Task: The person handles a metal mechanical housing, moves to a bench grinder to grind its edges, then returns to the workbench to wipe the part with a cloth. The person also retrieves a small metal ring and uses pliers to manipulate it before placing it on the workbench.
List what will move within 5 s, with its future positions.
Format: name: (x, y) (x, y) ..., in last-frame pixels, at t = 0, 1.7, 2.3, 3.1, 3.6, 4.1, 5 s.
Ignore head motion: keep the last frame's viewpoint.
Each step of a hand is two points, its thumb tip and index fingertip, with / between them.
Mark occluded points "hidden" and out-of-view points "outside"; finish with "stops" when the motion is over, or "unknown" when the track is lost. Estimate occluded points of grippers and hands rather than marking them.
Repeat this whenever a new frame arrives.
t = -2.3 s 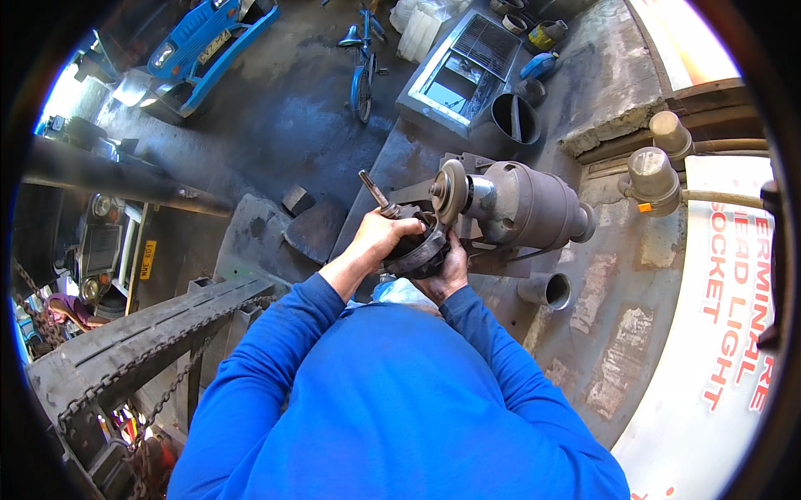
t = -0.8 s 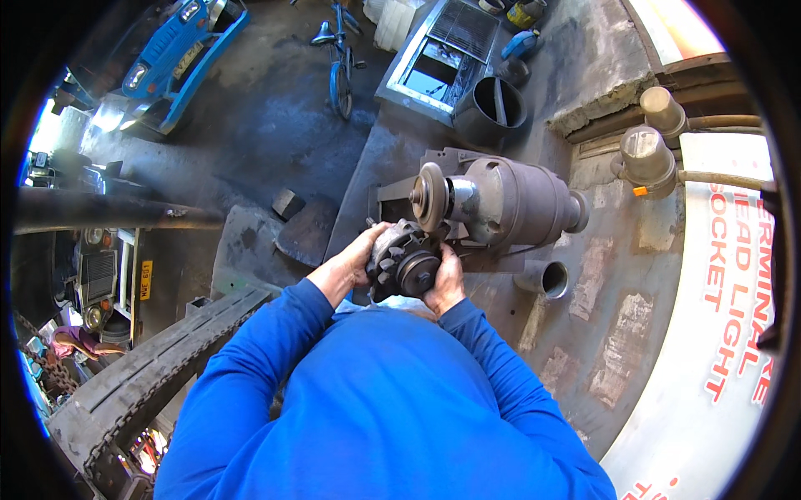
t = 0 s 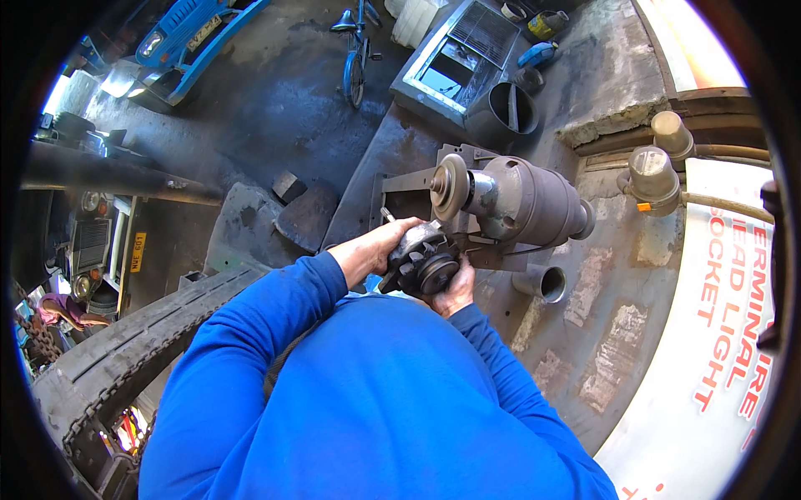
metal alternator housing with rotor shaft and pulley: (422, 260) (404, 262) (412, 241) (415, 243) (419, 248) (413, 248) (412, 251)
left hand: (421, 219)/(433, 240) (406, 264)/(384, 224) (409, 248)/(395, 205) (421, 227)/(412, 217) (419, 241)/(406, 212) (407, 248)/(387, 209) (406, 241)/(395, 212)
right hand: (458, 249)/(432, 239) (437, 250)/(413, 236) (448, 230)/(411, 224) (435, 237)/(412, 231) (444, 235)/(417, 230) (448, 233)/(418, 225) (441, 240)/(429, 229)

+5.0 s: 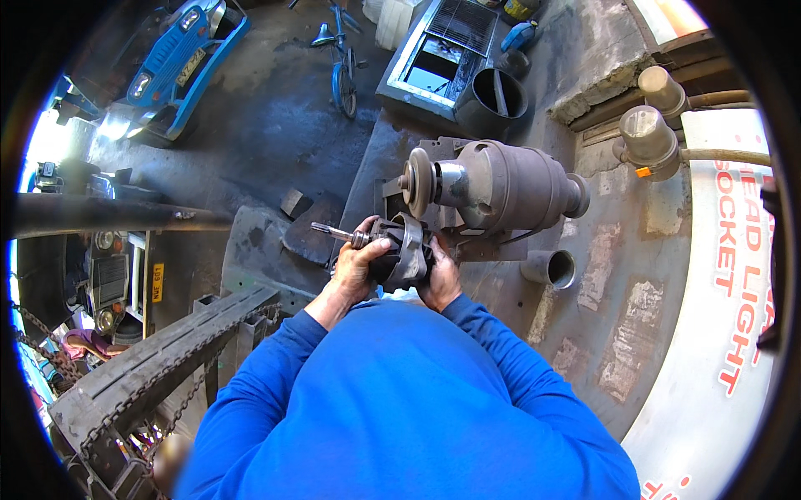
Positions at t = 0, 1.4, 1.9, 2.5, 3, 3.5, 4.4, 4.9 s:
metal alternator housing with rotor shaft and pulley: (399, 252) (394, 269) (387, 268) (401, 249) (401, 250) (407, 254) (382, 275) (312, 282)
left hand: (385, 244)/(378, 216) (371, 274)/(381, 220) (371, 234)/(387, 243) (387, 209)/(406, 228) (395, 208)/(406, 229) (411, 212)/(422, 237) (365, 229)/(386, 252) (272, 254)/(320, 237)
right hand: (429, 238)/(416, 228) (425, 231)/(392, 236) (418, 246)/(406, 237) (431, 227)/(423, 219) (437, 227)/(423, 222) (448, 236)/(428, 239) (454, 245)/(427, 244) (471, 229)/(474, 234)

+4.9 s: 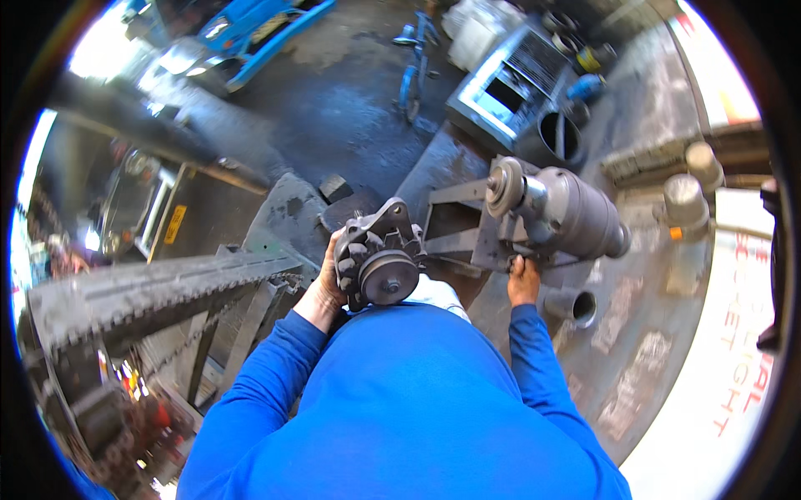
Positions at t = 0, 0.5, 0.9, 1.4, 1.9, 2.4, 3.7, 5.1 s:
metal alternator housing with rotor shaft and pulley: (377, 260) (338, 364) (326, 435) outside outside outside outside outside
left hand: (347, 220)/(395, 220) (310, 363)/(318, 338) (304, 459)/(303, 426) outside outside outside outside outside
right hand: (518, 256)/(518, 262) (515, 266)/(514, 271) (507, 255)/(511, 250) (339, 332)/(345, 323) (259, 442)/(257, 433) (255, 483)/(254, 479) outside outside

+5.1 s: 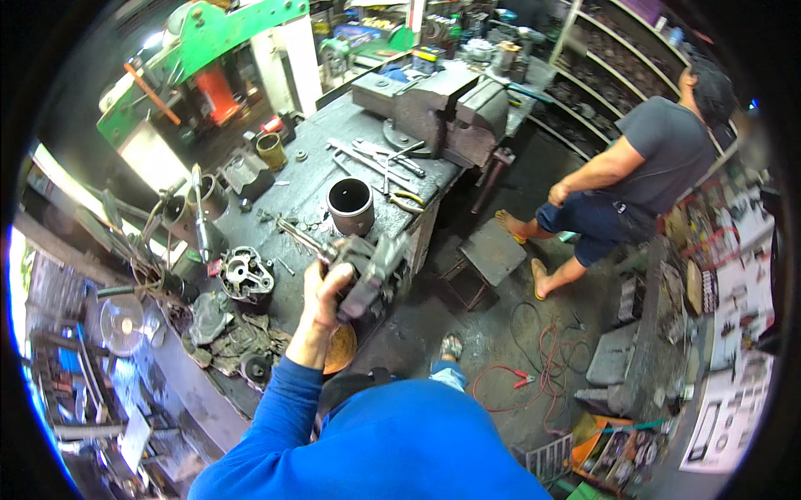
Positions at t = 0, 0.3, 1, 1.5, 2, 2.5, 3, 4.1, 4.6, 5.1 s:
metal alternator housing with rotor shaft and pulley: (368, 275) (352, 213) (342, 185) stops
small flat metal ring: (379, 84) (379, 84) (379, 84) (379, 84) (379, 84) (379, 84) (378, 91) hidden (303, 265) (303, 265)
left hand: (344, 269)/(350, 248) (338, 207)/(320, 200) (353, 187)/(314, 178) (357, 192)/(313, 183) (358, 215)/(291, 208) (370, 365)/(350, 364) (464, 413)/(464, 423) (407, 435)/(408, 436) (368, 418)/(370, 423) (362, 372)/(362, 378)
right hand: (474, 436)/(473, 443) (530, 356)/(527, 364) (506, 307)/(508, 310) (477, 243)/(476, 247) (475, 256)/(475, 253) (392, 69)/(383, 63) (390, 92)/(369, 89) (324, 285)/(310, 280) (418, 279)/(407, 267) (473, 103)/(472, 84)

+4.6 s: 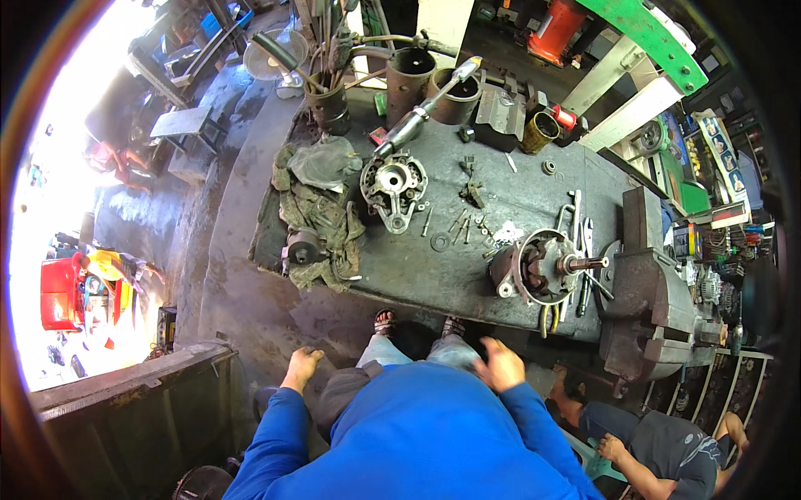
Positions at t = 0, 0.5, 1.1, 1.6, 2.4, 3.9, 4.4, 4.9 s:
stained beige rag: (684, 261) (684, 261) (684, 261) (684, 261) (674, 251) (685, 200) (581, 250) (611, 261)
left hand: (320, 352)/(316, 354) (361, 329)/(356, 328) (377, 329)/(372, 330) (367, 341)/(364, 342) (363, 381)/(360, 381) (472, 319)/(462, 289) (542, 294)/(546, 228) (553, 298)/(549, 233)
right hand: (477, 359)/(484, 341) (665, 358)/(684, 348) (668, 343)/(678, 329) (705, 323)/(711, 318) (683, 243)/(680, 241) (704, 205)/(702, 181) (572, 265)/(573, 255) (583, 243)/(598, 238)

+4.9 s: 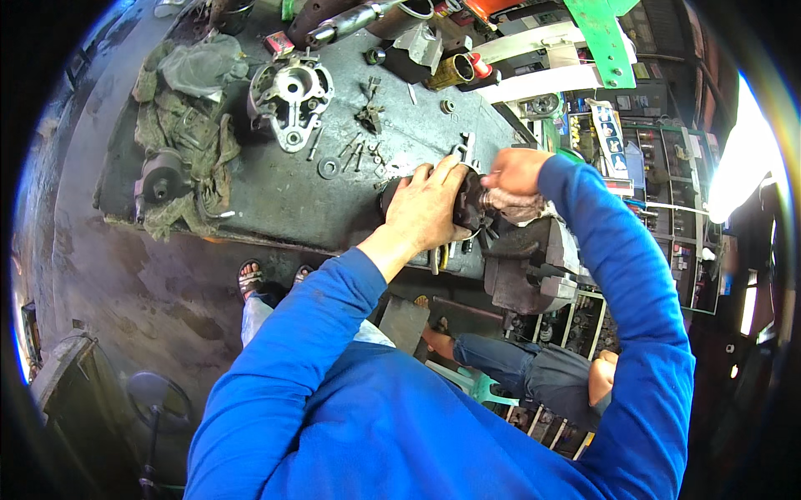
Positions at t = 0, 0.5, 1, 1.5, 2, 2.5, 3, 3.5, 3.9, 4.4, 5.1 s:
metal alternator housing with rotor shaft and pulley: (466, 200) (460, 200) (457, 197) (464, 200) (446, 199) (439, 196) (450, 199) (446, 201) (425, 199) (399, 193) (390, 168)
stained beige rag: (511, 204) (488, 205) (482, 194) (574, 206) (489, 205) stops
left hand: (460, 234)/(462, 168) (461, 231)/(461, 167) (458, 232)/(458, 165) (449, 232)/(455, 165) (432, 231)/(434, 151) (432, 232)/(419, 154) (438, 233)/(434, 158) (432, 244)/(432, 159) (409, 238)/(420, 161) (399, 234)/(383, 154) (386, 203)/(369, 127)
right hand: (490, 183)/(503, 180) (513, 212)/(512, 193) (504, 209)/(503, 202) (661, 254)/(666, 234) (441, 283)/(450, 260) (446, 264)/(450, 247) (447, 273)/(452, 255) (583, 285)/(591, 279) (565, 286)/(567, 276) (565, 284)/(563, 276) (560, 278)/(567, 274)

